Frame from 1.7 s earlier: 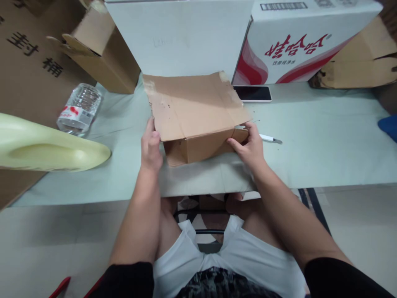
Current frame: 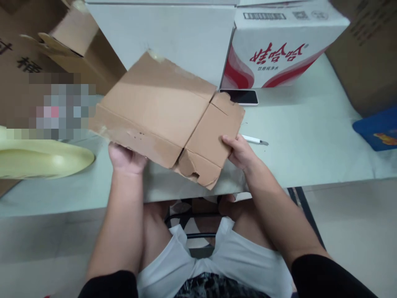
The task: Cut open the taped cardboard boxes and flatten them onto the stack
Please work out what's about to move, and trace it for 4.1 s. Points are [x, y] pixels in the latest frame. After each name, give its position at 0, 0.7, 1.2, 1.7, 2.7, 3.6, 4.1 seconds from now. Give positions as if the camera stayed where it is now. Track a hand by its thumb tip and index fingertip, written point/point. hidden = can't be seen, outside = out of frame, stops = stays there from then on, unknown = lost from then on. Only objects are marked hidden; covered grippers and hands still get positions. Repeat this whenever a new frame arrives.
brown cardboard box: [169, 118] outside outside [321, 72] stops
brown cardboard box: [84, 48] [84, 48] [84, 48] [84, 48] [67, 74] [159, 142] [173, 126]
left hand: [113, 125]/[123, 108] [124, 122]/[140, 117] [137, 123]/[150, 120] [148, 123]/[158, 124] [85, 127]/[102, 126] [127, 119]/[132, 124] [140, 124]/[121, 96]
right hand: [223, 133]/[218, 133] outside [396, 79]/outside [300, 95]/[300, 92] [71, 85]/[66, 86] [213, 188]/[201, 187] [201, 152]/[208, 127]

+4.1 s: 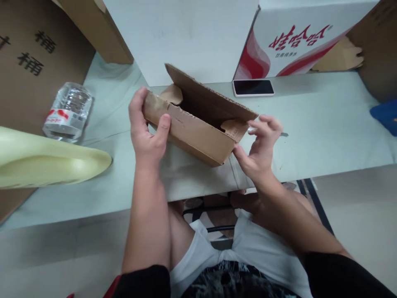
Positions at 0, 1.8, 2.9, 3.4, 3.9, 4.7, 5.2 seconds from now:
brown cardboard box: [198, 120] [215, 101] [204, 111] [204, 109] [206, 109] stops
white utility knife: [282, 133] [282, 133] [343, 101] [264, 147] [252, 156] [271, 166] [276, 159]
left hand: [169, 119]/[144, 90] [185, 124]/[172, 111] [192, 136]/[197, 115] [195, 137]/[199, 116] stops
right hand: [232, 145]/[238, 119] [231, 147]/[217, 134] [332, 114]/[368, 83] [253, 153]/[263, 153] [241, 157]/[249, 165] [262, 164]/[271, 175] [268, 155]/[277, 166]

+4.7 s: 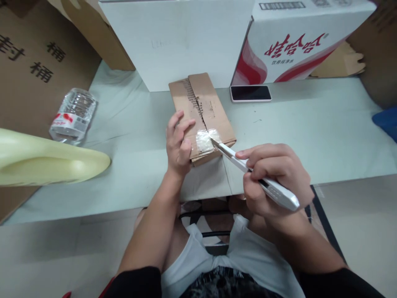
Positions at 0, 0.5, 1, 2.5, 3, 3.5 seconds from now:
brown cardboard box: [202, 116] [202, 117] [202, 116] [209, 172] [212, 165] [211, 160]
white utility knife: [256, 175] [261, 168] [327, 168] hidden hidden hidden
left hand: [188, 142]/[194, 122] [187, 142]/[195, 123] [197, 155]/[191, 119] [180, 133]/[190, 145] [165, 128]/[183, 141] [162, 138]/[173, 136]
right hand: [245, 172]/[251, 184] [251, 164]/[257, 175] [321, 158]/[317, 162] [267, 155]/[227, 136] unknown

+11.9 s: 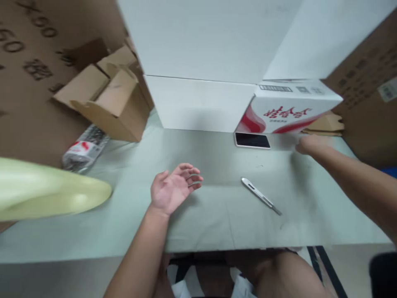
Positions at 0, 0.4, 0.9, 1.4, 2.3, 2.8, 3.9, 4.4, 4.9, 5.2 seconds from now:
brown cardboard box: [112, 103] [112, 103] [127, 113] [191, 188] [203, 178] [202, 178] [185, 172] [219, 165] [211, 176] [210, 174]
left hand: [168, 170]/[189, 169] [132, 176]/[148, 192] [103, 178]/[116, 183] [126, 173]/[145, 161] [175, 171]/[165, 156] [165, 171]/[176, 162] [148, 167]/[158, 154] [198, 180]/[205, 191] unknown

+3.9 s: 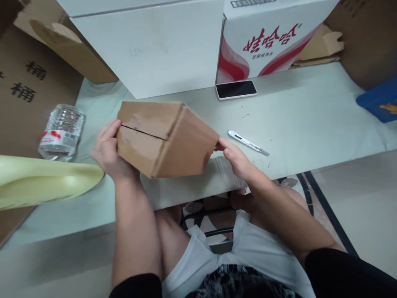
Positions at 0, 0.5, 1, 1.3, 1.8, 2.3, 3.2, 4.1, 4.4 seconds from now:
brown cardboard box: [166, 139] [199, 123] [191, 135] [191, 134] [194, 133] [196, 132] [198, 132] [191, 125] [174, 119]
white utility knife: [247, 142] [247, 142] [247, 142] [247, 142] [242, 133] [269, 175] [285, 191] [246, 157] [239, 151]
left hand: [116, 137]/[123, 122] [176, 140]/[188, 151] unknown
right hand: [222, 147]/[204, 139] [228, 151]/[215, 127] [212, 156]/[199, 144] [217, 152]/[203, 141] [242, 136]/[244, 136] [253, 168]/[238, 163] [267, 174]/[250, 182] [219, 148]/[212, 133] [213, 148]/[212, 134]

